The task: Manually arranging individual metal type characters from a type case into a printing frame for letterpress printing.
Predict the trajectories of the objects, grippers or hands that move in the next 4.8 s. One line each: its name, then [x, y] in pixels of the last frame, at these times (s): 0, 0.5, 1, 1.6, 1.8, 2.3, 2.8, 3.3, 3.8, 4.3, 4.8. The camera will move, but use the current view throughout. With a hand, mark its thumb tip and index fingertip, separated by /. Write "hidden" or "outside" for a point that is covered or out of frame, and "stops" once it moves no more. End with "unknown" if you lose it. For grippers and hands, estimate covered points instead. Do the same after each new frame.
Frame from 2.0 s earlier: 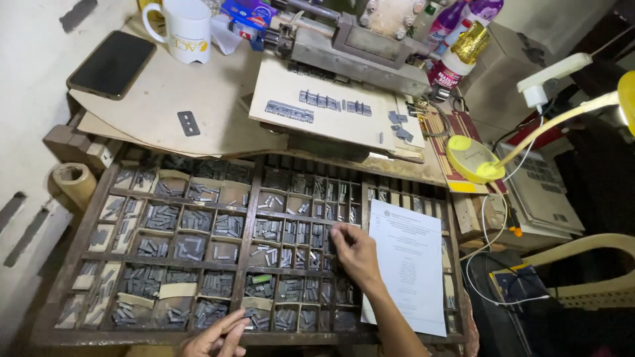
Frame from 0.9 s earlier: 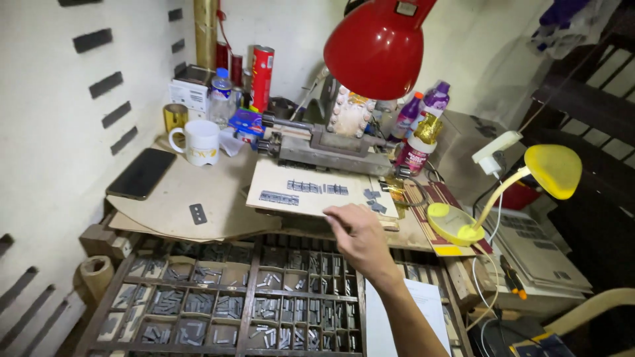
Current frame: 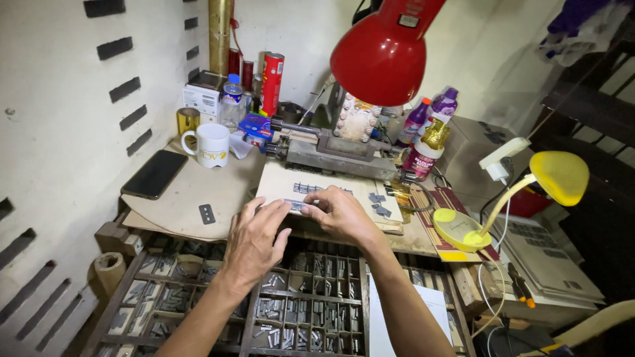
short line of metal type: [300, 207] [322, 209] [318, 227] outside outside outside outside outside outside outside outside
left hand: [288, 231]/[289, 206] [290, 242]/[288, 203] [303, 234]/[315, 221] outside outside outside outside outside outside outside outside
right hand: [305, 210]/[304, 203] [319, 216]/[318, 200] [311, 238]/[316, 223] outside outside outside outside [224, 302]/[222, 301] [220, 350]/[214, 351] outside [222, 356]/outside

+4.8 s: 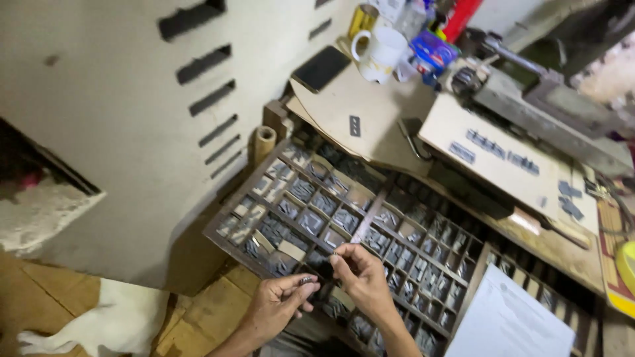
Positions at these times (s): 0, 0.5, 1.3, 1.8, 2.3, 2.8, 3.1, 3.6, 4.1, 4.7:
short line of metal type: [308, 281] [294, 273] [319, 282] [310, 290] [306, 283] [325, 298] [324, 300] [306, 287] [299, 277] [311, 293]
left hand: [312, 285]/[318, 276] [295, 274]/[304, 273] [317, 289]/[322, 271] [313, 296]/[320, 288] [310, 290]/[318, 280] [323, 306]/[332, 287] [322, 309]/[330, 289] [310, 287]/[320, 283] [300, 273]/[311, 274] [318, 295]/[325, 291]
right hand: [333, 256]/[333, 261] [289, 191]/[290, 187] [324, 290]/[321, 275] [387, 248]/[383, 247] [359, 289]/[355, 286] [328, 310]/[328, 291] [326, 307]/[324, 293] [329, 206]/[326, 208] [319, 190]/[324, 178] [356, 294]/[368, 275]

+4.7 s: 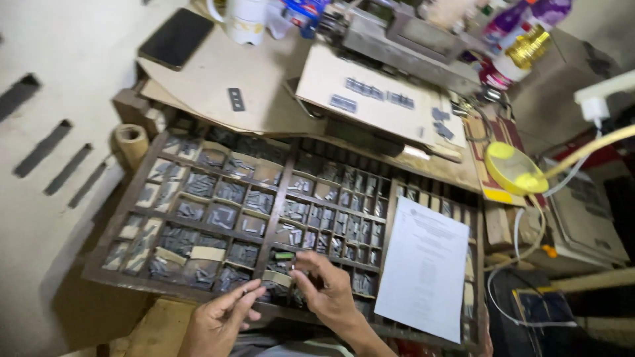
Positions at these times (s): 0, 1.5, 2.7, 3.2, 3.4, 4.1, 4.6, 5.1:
short line of metal type: [343, 103] [343, 103] [343, 103] [346, 101] [346, 101] [354, 105] [314, 219] [303, 253]
left hand: [252, 290]/[261, 281] [266, 299]/[274, 279] unknown
right hand: [291, 274]/[297, 252] [350, 261]/[351, 245] [372, 227]/[369, 218] [333, 99]/[354, 102] [332, 103]/[354, 98] [346, 113]/[362, 93] [317, 233]/[318, 212] [315, 257]/[311, 247]

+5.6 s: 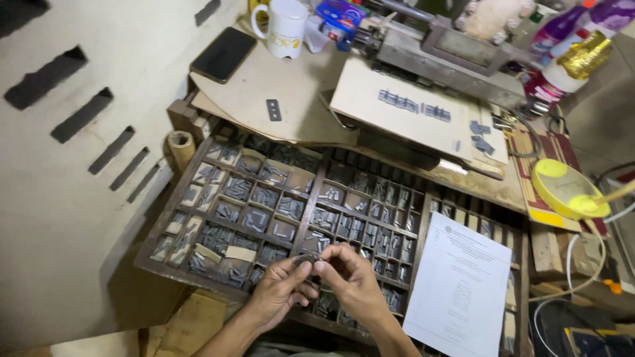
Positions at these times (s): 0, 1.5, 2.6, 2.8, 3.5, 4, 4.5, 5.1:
short line of metal type: [305, 260] [286, 289] [282, 294] [280, 293] [292, 304] [307, 304] [311, 308] [268, 292]
left hand: [310, 267]/[320, 264] [289, 297]/[298, 283] [282, 296]/[291, 296] [281, 295]/[292, 293] [293, 311]/[302, 296] [306, 312]/[318, 294] [313, 316]/[319, 295] [274, 297]/[282, 287]
right hand: [318, 264]/[317, 263] [310, 288]/[304, 277] [290, 203]/[290, 209] [282, 175]/[283, 171] [386, 281]/[383, 270] [347, 305]/[339, 294] [318, 315]/[314, 300] [310, 297]/[309, 291]

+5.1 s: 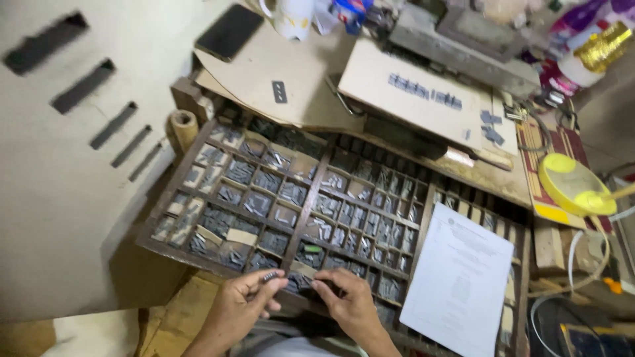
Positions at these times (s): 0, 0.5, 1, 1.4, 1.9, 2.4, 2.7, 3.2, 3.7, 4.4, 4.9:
short line of metal type: [271, 277] [278, 276] [271, 262] [282, 270] [259, 268] [252, 269] [253, 264] [259, 267] [217, 258] [255, 260] [253, 260]
left hand: [278, 282]/[286, 273] [279, 275]/[291, 269] [272, 268]/[281, 253] [282, 278]/[289, 256] [264, 272]/[274, 260] [253, 274]/[266, 261] [252, 270]/[261, 250] [259, 277]/[266, 256] [225, 258]/[235, 244] [258, 264]/[261, 247] [255, 260]/[265, 251]
right hand: [314, 283]/[312, 278] [278, 170]/[276, 173] [283, 233]/[277, 232] [286, 276]/[282, 264] [282, 239]/[280, 243] [251, 248]/[246, 243] [262, 254]/[252, 247] [262, 268]/[258, 269] [259, 241]/[252, 238] [262, 262]/[253, 252] [265, 226]/[264, 231]

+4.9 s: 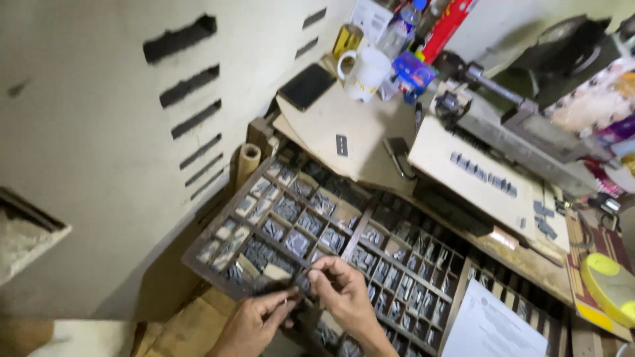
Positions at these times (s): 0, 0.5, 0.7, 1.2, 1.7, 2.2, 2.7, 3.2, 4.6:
short line of metal type: [288, 299] [284, 300] [285, 299] [298, 335] [272, 296] hidden hidden hidden hidden
row of metal type with spacers: [484, 175] [484, 175] [484, 175] [484, 175] [484, 175] [484, 175] [484, 175] [484, 175] [472, 181]
left hand: [292, 301]/[299, 292] [286, 297]/[296, 288] [289, 299]/[299, 289] [305, 336]/[319, 322] [274, 300]/[287, 280] [281, 317]/[286, 294] [291, 303]/[299, 275] [352, 242]/[362, 211] [459, 182]/[469, 166]
right hand: [312, 269]/[310, 274] [298, 180]/[300, 179] [303, 234]/[310, 215] [268, 261]/[266, 256] [299, 261]/[291, 256] [290, 311]/[285, 307] [429, 337]/[430, 325] [521, 223]/[519, 212] [517, 213]/[514, 176]

